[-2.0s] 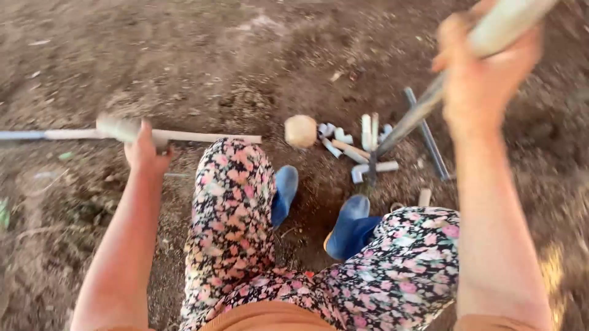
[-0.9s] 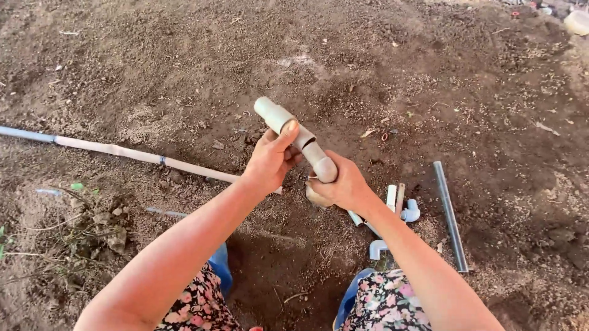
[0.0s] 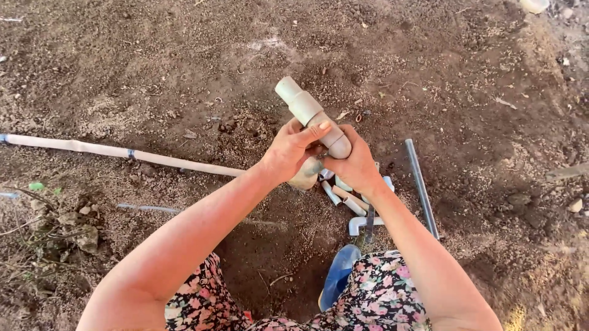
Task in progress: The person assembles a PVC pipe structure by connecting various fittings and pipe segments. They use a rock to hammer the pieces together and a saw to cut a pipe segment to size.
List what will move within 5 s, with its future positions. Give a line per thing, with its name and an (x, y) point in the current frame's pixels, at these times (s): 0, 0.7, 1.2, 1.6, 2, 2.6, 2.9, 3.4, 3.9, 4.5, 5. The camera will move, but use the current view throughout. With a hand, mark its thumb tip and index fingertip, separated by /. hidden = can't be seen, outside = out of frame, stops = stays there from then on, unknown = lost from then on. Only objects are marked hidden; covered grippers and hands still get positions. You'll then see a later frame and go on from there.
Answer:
pale green PVC reducer coupling: (296, 98) (284, 97) (289, 95) (286, 98) (287, 99) (289, 100) (289, 101) (289, 101) (291, 102) (294, 103) hidden
long gray pipe with elbow: (318, 164) (322, 173) (312, 167) (316, 169) (315, 180) (318, 179) (318, 180) (318, 179) (319, 180) (322, 176) (334, 185)
left hand: (332, 122)/(323, 121) (323, 116)/(312, 113) (326, 125)/(313, 112) (308, 105)/(305, 104) (308, 108)/(304, 105) (310, 110)/(307, 106) (310, 111)/(306, 107) (311, 111)/(306, 108) (313, 112)/(307, 110) (317, 112)/(308, 111) (309, 150)/(331, 107)
right hand: (320, 162)/(325, 138) (320, 161)/(324, 136) (318, 157)/(326, 122) (314, 155)/(325, 122) (319, 143)/(331, 120) (314, 147)/(327, 123) (314, 146)/(327, 123) (315, 146)/(328, 123) (319, 142)/(329, 124) (317, 145)/(332, 123) (319, 155)/(326, 131)

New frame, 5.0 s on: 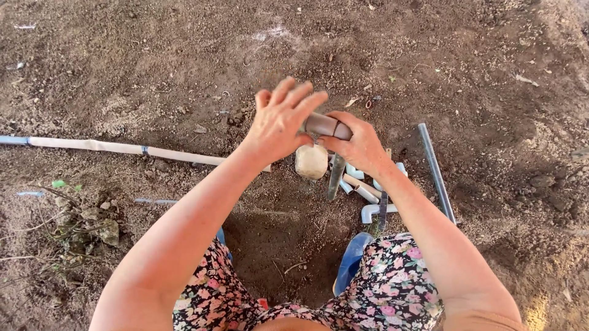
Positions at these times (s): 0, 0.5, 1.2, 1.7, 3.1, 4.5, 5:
pinkish-gray PVC pipe segment: (318, 124) (292, 116) (306, 133) (297, 134) (298, 143) (305, 139) (307, 136)
long gray pipe with elbow: (337, 172) (338, 176) (351, 131) (363, 104) (428, 160) stops
white pipe stub with gray elbow: hidden hidden (384, 174) (384, 174) (384, 174) (409, 112) (365, 139)
reddish hacksaw blade: (384, 202) (384, 202) (384, 202) (384, 202) (403, 176) (421, 166) (421, 166)
left hand: (309, 138)/(328, 92) (294, 131)/(292, 108) (315, 151)/(313, 134) (300, 143)/(299, 130) (301, 157)/(303, 140) (311, 153)/(313, 135) (311, 152)/(316, 132)
right hand: (318, 142)/(325, 117) (336, 137)/(339, 112) (384, 100)/(388, 94) (435, 110)/(437, 104) (399, 211)/(401, 211) (422, 119)/(409, 120) (382, 134)/(379, 144)

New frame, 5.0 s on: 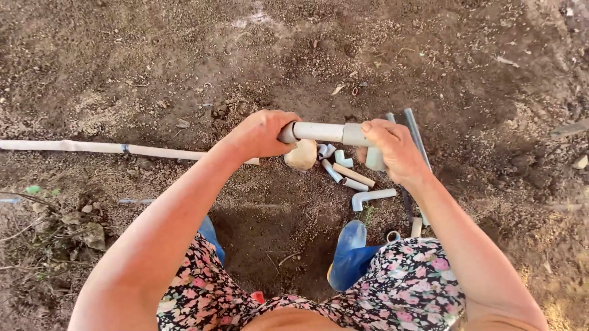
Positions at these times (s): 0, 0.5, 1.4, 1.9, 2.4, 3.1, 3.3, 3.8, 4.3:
pale green PVC reducer coupling: hidden (246, 144) hidden hidden hidden hidden hidden (230, 152) (226, 153)
pinkish-gray PVC pipe segment: (288, 132) (306, 145) (297, 144) (302, 140) (272, 145) (264, 133) (265, 123) (259, 114) (255, 127)
white pipe stub with gray elbow: (345, 134) (326, 144) (330, 140) (325, 137) (295, 145) (288, 130) (292, 119) (298, 96) (296, 89)
gray pipe with blue-gray elbow: (371, 196) (371, 196) (371, 196) (371, 196) (371, 196) (370, 173) (416, 109) (371, 100) (369, 127)
left hand: (293, 149)/(297, 127) (301, 152)/(303, 141) (306, 166)/(310, 138) (322, 153)/(319, 135) (284, 157)/(272, 145) (277, 142)/(270, 127) (282, 134)/(276, 116) (288, 115)/(282, 102) (285, 106)/(281, 105)
right hand: (362, 128)/(360, 138) (323, 140)/(328, 153) (337, 116)/(328, 142) (339, 111)/(325, 145) (394, 173)/(394, 176) (377, 187)/(383, 177) (393, 130)/(401, 118) (348, 116)/(357, 107) (391, 113)/(378, 95)

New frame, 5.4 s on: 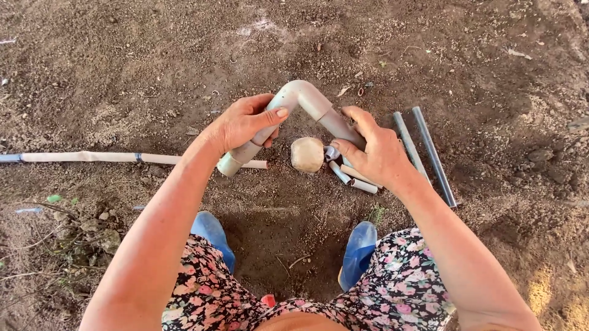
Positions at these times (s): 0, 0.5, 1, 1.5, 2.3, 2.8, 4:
pale green PVC reducer coupling: (236, 159) (234, 171) (244, 179) (237, 176) (239, 188) (251, 179) (244, 180)
pinkish-gray PVC pipe segment: (261, 134) (258, 146) hidden hidden hidden (258, 147) (252, 145)
white pipe stub with gray elbow: (299, 94) (296, 106) (302, 115) (292, 103) (283, 111) (272, 91) (268, 96)
gray pipe with blue-gray elbow: (342, 130) (335, 139) (343, 145) (338, 135) (333, 139) (347, 112) (316, 120)
left hand: (288, 110)/(286, 116) (293, 122)/(294, 98) (304, 138)/(300, 107) (289, 127)/(283, 97) (280, 138)/(273, 110) (281, 117)/(272, 106) (247, 93)/(264, 92)
right hand: (335, 142)/(345, 109) (328, 154)/(324, 109) (331, 159)/(332, 114) (325, 166)/(328, 113) (338, 154)/(334, 130) (357, 113)/(356, 90) (353, 112)/(343, 113)

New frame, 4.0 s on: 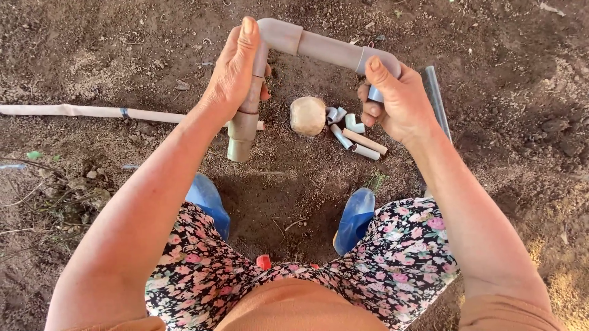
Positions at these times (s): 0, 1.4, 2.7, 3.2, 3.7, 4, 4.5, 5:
pale green PVC reducer coupling: (241, 136) (235, 136) (222, 115) (220, 102) (218, 89) (218, 98) (228, 91) (229, 85)
pinkish-gray PVC pipe segment: (251, 95) (243, 105) hidden hidden (207, 56) (216, 80) hidden hidden
white pipe stub with gray elbow: (272, 33) (269, 36) (281, 48) hidden hidden hidden (247, 50) (246, 53)
gray pipe with blue-gray elbow: (345, 54) (350, 70) (325, 75) (335, 83) (380, 59) (390, 98) (382, 127) (387, 140)
left hand: (247, 26)/(267, 29) (283, 56)/(261, 48) (270, 34)/(264, 49) unknown
right hand: (375, 59)/(360, 63) (359, 89)/(366, 75) (333, 96)/(337, 81) (337, 124)/(339, 102) (365, 73)/(386, 30) (398, 123)/(412, 108) (393, 138)/(397, 131) (363, 156)/(345, 133)

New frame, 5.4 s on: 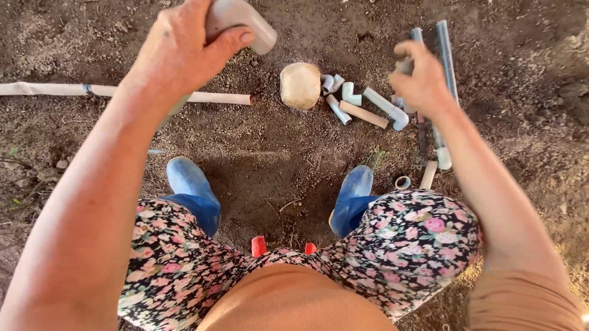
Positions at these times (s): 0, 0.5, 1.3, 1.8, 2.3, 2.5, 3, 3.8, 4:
pale green PVC reducer coupling: (177, 107) (233, 93) (282, 118) (330, 106) stops
pinkish-gray PVC pipe segment: hidden (218, 53) (209, 54) (240, 33) (265, 42) (271, 43) (271, 38) (260, 57) (259, 57)
white pipe stub with gray elbow: (239, 18) outside outside outside outside outside outside outside outside
short gray PVC pipe: (404, 68) (294, 193) (291, 231) (352, 138) (303, 125) (300, 124) (320, 113) hidden hidden
left hand: (246, 35)/(229, 2) outside outside outside outside outside outside (224, 10)/(215, 8) (225, 10)/(216, 8)
right hand: (395, 81)/(397, 52) (295, 127)/(299, 112) (272, 174)/(271, 152) (345, 130)/(345, 74) (312, 111)/(303, 58) (310, 111)/(302, 58) (317, 104)/(317, 58) (366, 123)/(369, 110) (361, 127)/(365, 116)

